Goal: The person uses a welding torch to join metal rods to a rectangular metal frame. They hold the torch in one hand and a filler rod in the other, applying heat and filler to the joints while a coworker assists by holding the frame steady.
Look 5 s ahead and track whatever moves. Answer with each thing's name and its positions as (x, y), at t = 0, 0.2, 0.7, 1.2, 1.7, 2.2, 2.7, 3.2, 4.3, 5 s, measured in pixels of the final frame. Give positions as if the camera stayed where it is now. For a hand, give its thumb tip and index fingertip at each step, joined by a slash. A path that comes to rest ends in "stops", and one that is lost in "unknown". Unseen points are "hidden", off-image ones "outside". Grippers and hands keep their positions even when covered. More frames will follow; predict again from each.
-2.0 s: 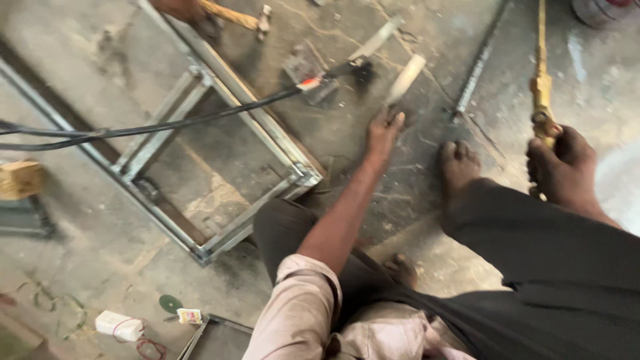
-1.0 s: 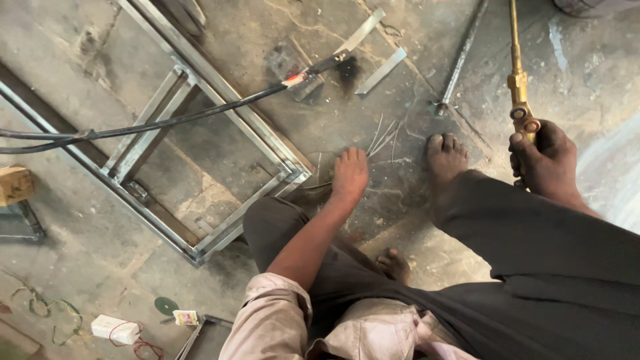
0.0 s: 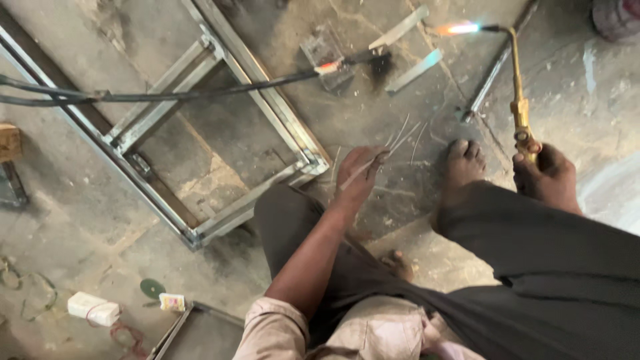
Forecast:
brass gas welding torch: (520, 108) (510, 124) (469, 148) (445, 157) (441, 160) stops
thin filler rod: (374, 158) (366, 166) (332, 172) (319, 167) (331, 138) (315, 155) (330, 145) (326, 123) (319, 110) (346, 113)
left hand: (384, 159)/(386, 148) (379, 154)/(379, 145) (342, 165)/(342, 160) (327, 158)/(329, 151) (332, 137)/(332, 125) (323, 149)/(324, 145) (335, 139)/(334, 134) (333, 113)/(333, 105) (331, 101)/(329, 95) (352, 110)/(351, 103)
right hand: (519, 156)/(520, 148) (513, 165)/(514, 160) (483, 186)/(483, 184) (460, 189)/(456, 185) stops

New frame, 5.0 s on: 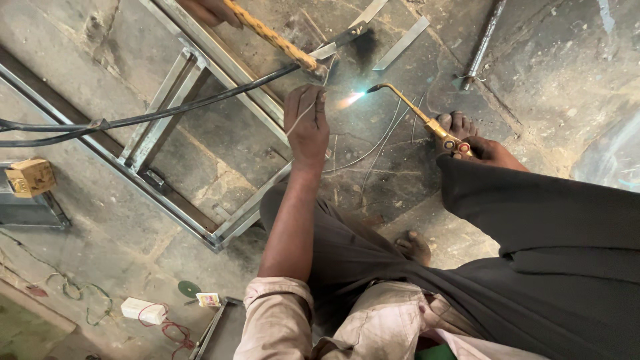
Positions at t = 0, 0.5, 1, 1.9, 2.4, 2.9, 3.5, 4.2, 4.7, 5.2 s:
brass gas welding torch: (435, 126) (434, 126) (434, 124) (434, 123) (435, 124) (438, 99) (435, 85) (426, 95) stops
thin filler rod: (316, 100) (326, 107) (325, 102) (321, 101) (316, 101) (292, 103) (287, 67) (285, 59) stops
left hand: (322, 95)/(319, 89) (334, 99)/(329, 93) (330, 97)/(326, 89) (327, 96)/(322, 88) (323, 91)/(318, 84) (303, 93)/(305, 92) (301, 47)/(302, 45) (304, 40)/(305, 41) stops
right hand: (458, 158)/(456, 154) (454, 157)/(450, 150) (454, 156)/(452, 150) (455, 157)/(451, 150) (454, 155)/(451, 147) (457, 138)/(455, 126) (454, 129)/(454, 106) (449, 132)/(446, 119) (450, 136)/(449, 123) (448, 135)/(448, 124)

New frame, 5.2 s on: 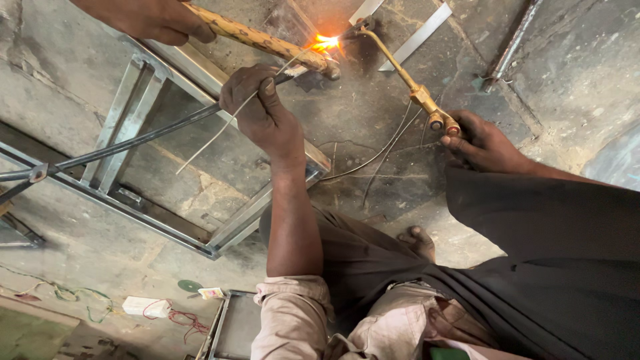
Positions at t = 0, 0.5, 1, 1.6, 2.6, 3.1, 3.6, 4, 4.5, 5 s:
thin filler rod: (246, 102) (246, 103) (244, 105) (246, 104) (247, 107) (250, 106) (258, 112) stops
left hand: (269, 75)/(272, 73) (269, 77)/(270, 74) (266, 79)/(269, 74) (267, 80)/(270, 75) (267, 81)/(270, 76) (271, 81)/(276, 77) (279, 79)/(280, 77) stops

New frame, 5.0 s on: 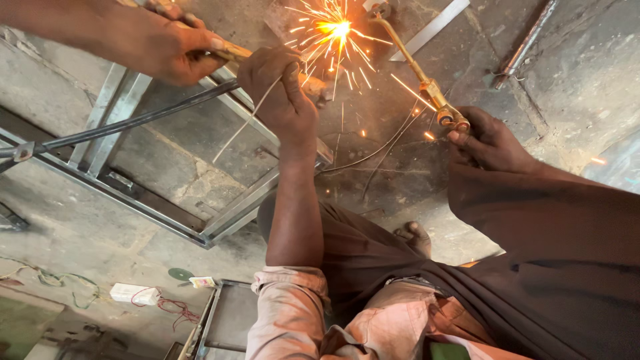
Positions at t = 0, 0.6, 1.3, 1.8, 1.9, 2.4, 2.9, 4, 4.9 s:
brass gas welding torch: (429, 88) (429, 88) (433, 86) (440, 86) (452, 80) (439, 112) (429, 90) (422, 87) (531, 83)
thin filler rod: (266, 95) (264, 95) (248, 119) (249, 121) (243, 125) (266, 127) (258, 118) (245, 128) (183, 164)
left hand: (292, 59)/(296, 57) (290, 60)/(293, 60) (270, 77)/(274, 69) (270, 79)/(274, 66) (264, 85)/(266, 71) (249, 142)/(263, 127) (261, 115)/(268, 104) (252, 120)/(258, 104) (184, 144)/(202, 128)
right hand: (452, 136)/(446, 119) (453, 135)/(446, 119) (455, 134)/(447, 117) (461, 134)/(454, 118) (466, 132)/(461, 118) (488, 141)/(458, 134) (469, 122)/(444, 126) (464, 115)/(446, 130) (600, 122)/(535, 124)

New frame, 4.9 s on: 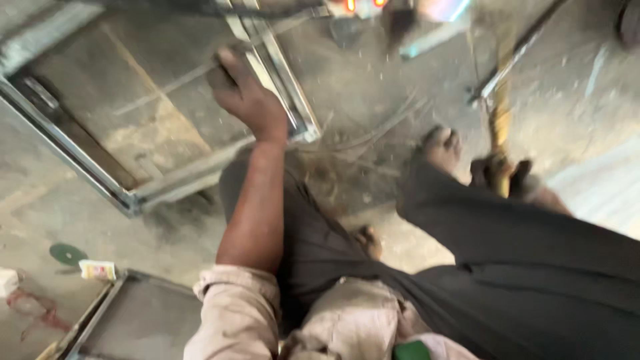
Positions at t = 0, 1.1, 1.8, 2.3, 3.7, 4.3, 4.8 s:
brass gas welding torch: (499, 112) (488, 65) (482, 170) (516, 98) (508, 89) (481, 93) (483, 88)
thin filler rod: (205, 68) (274, 64) (255, 85) (307, 70) (318, 60) (307, 55) (305, 55)
left hand: (224, 44)/(243, 41) (289, 56)/(291, 50) (266, 67)/(272, 59) (323, 59)/(325, 55) (340, 48)/(337, 43) (335, 47)/(335, 44) (333, 47)/(334, 42)
right hand: (541, 143)/(492, 146) (537, 93)/(570, 34) (559, 205)/(534, 170) (616, 151)/(594, 96) (585, 150)/(581, 95) (583, 145)/(550, 96) (574, 139)/(551, 91)

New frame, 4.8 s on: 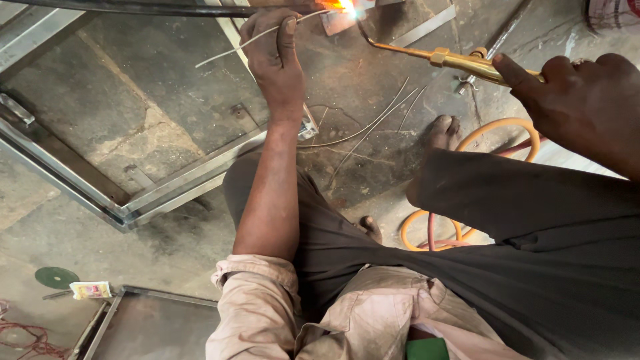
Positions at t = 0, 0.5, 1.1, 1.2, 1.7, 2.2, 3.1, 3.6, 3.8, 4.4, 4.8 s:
thin filler rod: (265, 32) (262, 33) (259, 32) (260, 32) (257, 34) (257, 34) (257, 36) (255, 37) (253, 38) stops
left hand: (294, 21)/(294, 18) (292, 20)/(294, 18) (290, 20)/(292, 15) (291, 20)/(292, 15) (289, 22)/(287, 12) (288, 22)/(284, 11) (286, 22)/(285, 17) (286, 24)/(285, 17) (285, 21)/(284, 28) stops
right hand: (528, 96)/(502, 53) (519, 99)/(502, 53) (523, 106)/(498, 60) (519, 104)/(499, 59) (517, 108)/(498, 61) (510, 99)/(495, 57) (511, 99)/(496, 56) (509, 99)/(497, 56) stops

